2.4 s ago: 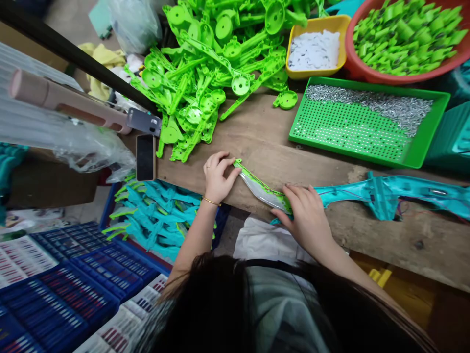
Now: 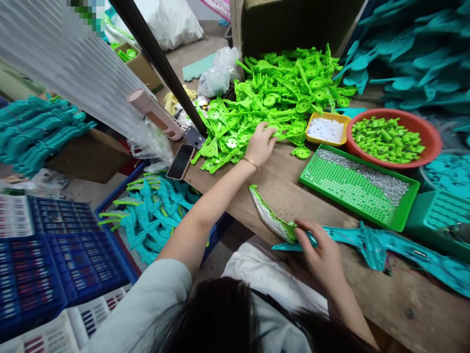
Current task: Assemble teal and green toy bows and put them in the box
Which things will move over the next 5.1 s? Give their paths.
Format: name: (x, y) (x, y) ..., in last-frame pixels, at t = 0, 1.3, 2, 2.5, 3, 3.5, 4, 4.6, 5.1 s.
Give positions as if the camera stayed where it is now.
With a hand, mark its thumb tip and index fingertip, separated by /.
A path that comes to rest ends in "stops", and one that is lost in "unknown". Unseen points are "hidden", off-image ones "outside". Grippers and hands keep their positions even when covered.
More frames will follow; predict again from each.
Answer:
teal toy bow body with green and clear limb: (371, 243) (371, 243) (371, 243) (371, 243) (371, 243) (375, 247) (373, 238) (378, 235) (386, 248)
left hand: (278, 141)/(280, 136) (247, 184)/(250, 186) (249, 185)/(250, 188) (249, 186)/(250, 189) (253, 189)/(249, 190) (278, 217)/(266, 206) (277, 220)/(266, 208) (261, 201)/(257, 199) (273, 230)/(271, 211)
right hand: (299, 229)/(295, 221) (286, 237)/(287, 221) (289, 238)/(289, 222) (289, 238)/(289, 223) (287, 242)/(289, 224) (285, 239)/(290, 219) (272, 227)/(284, 228) (260, 210)/(260, 212) (278, 232)/(282, 231)

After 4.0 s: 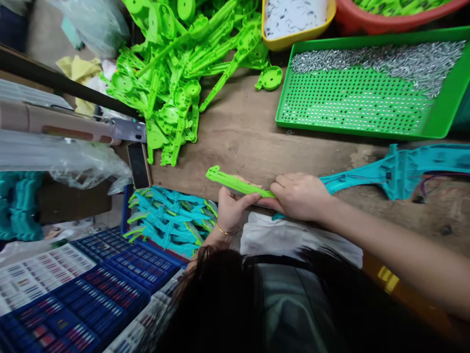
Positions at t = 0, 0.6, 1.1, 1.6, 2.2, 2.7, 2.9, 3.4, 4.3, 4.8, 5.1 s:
teal toy bow body with green and clear limb: (397, 170) (408, 175) (420, 183) (417, 176) (423, 181) (413, 181) (418, 178) (435, 180) (448, 177) (433, 178) outside
green bow limb cover: (248, 188) (245, 189) (247, 198) (250, 204) (248, 206) (244, 205) (244, 204) (253, 203) (253, 203) (249, 205) (260, 201)
left hand: (260, 195)/(246, 184) (228, 186)/(226, 181) (254, 216)/(248, 191) (271, 214)/(266, 204) (275, 214)/(271, 203) (257, 216)/(254, 203) (258, 215)/(254, 203) (260, 216)/(257, 203) (265, 213)/(263, 198) (269, 213)/(266, 203) (286, 219)/(278, 181)
right hand: (260, 202)/(278, 194) (235, 194)/(238, 194) (266, 208)/(272, 202) (268, 212)/(275, 212) (275, 209)/(283, 210) (265, 206)/(264, 205) (265, 204)/(266, 207) (275, 208)/(274, 191) (280, 204)/(276, 195) (273, 204)/(271, 198) (305, 203)/(301, 191)

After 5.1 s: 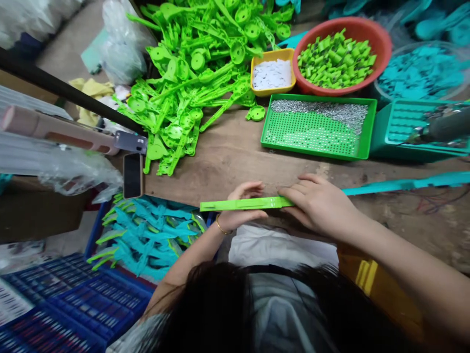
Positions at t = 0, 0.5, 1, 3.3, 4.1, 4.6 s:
teal toy bow body with green and clear limb: (393, 184) (333, 180) (292, 186) (309, 194) (303, 194) (303, 194)
green bow limb cover: (250, 204) (218, 177) (211, 177) (232, 177) stops
green bow limb half shell: hidden hidden hidden hidden outside (452, 223)
thin red wire: (430, 204) (411, 200) (404, 198) outside outside (435, 274)
left hand: (271, 218)/(264, 187) (266, 206)/(261, 205) (229, 201)/(221, 205) (337, 216)/(361, 205) outside (406, 235)/(413, 207)
right hand: (285, 204)/(282, 195) (304, 200)/(304, 179) (414, 181)/(423, 185) outside outside/(453, 274) (449, 286)/(433, 273)

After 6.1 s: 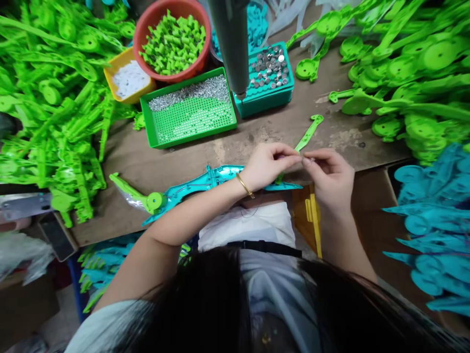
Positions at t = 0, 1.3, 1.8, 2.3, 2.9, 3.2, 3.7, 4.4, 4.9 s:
green bow limb half shell: (300, 145) (303, 138) (303, 139) (296, 149) (298, 153) (299, 152) (300, 151) (300, 159) (300, 159)
thin red wire: (283, 178) (258, 204) (259, 205) (254, 206) (246, 206) (246, 207) (250, 205) (253, 207) (255, 208)
left hand: (302, 159)/(302, 159) (302, 145)/(303, 145) (303, 146)/(304, 147) (279, 151)/(294, 141) (285, 157)/(292, 156) (287, 161)/(294, 161) (289, 158)/(289, 162) (290, 165)/(294, 162) (287, 166)/(295, 164)
right hand: (302, 161)/(303, 154) (310, 133)/(309, 131) (313, 149)/(303, 135) (313, 148)/(305, 135) (303, 150)/(297, 148) (304, 149)/(300, 149) (290, 168)/(293, 158) (294, 173)/(291, 168) (295, 173)/(294, 170)

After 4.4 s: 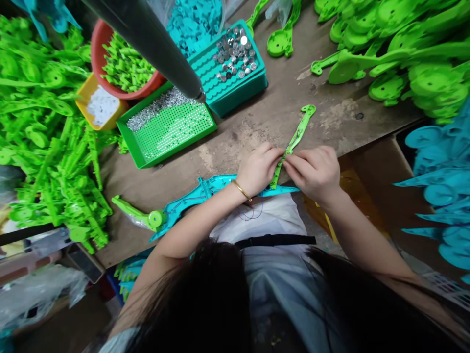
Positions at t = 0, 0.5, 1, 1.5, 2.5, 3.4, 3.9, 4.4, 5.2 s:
left hand: (280, 158)/(286, 153) (277, 159)/(287, 154) (275, 159)/(288, 157) (275, 159)/(287, 158) (283, 157)/(284, 158) (275, 165)/(280, 159) stops
right hand: (286, 165)/(283, 159) (287, 165)/(286, 161) (291, 150)/(284, 146) (292, 151)/(282, 148) (288, 167)/(288, 155) (288, 158)/(288, 160) (287, 160)/(283, 159) (302, 160)/(293, 152) (300, 154)/(295, 147)

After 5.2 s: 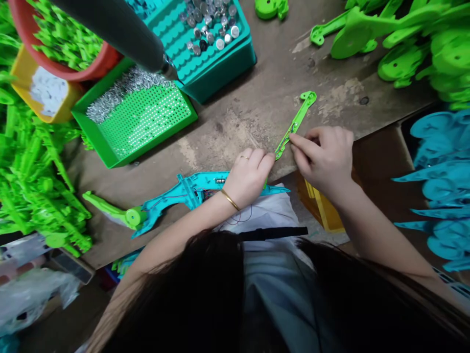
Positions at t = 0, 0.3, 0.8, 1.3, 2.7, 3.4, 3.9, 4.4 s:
thin red wire: (241, 214) (241, 215) (241, 214) (248, 207) hidden hidden hidden hidden
left hand: (268, 164)/(274, 155) (270, 165)/(281, 148) (267, 167)/(263, 157) (269, 168)/(262, 166) (270, 182)/(261, 179) (269, 184)/(261, 184) (261, 200)/(257, 195) (248, 187)/(248, 181)
right hand: (294, 148)/(289, 139) (291, 152)/(284, 141) (290, 150)/(286, 141) (283, 161)/(273, 152) (280, 162)/(269, 160) (277, 163)/(270, 160) (276, 162)/(271, 162) (271, 164)/(272, 161)

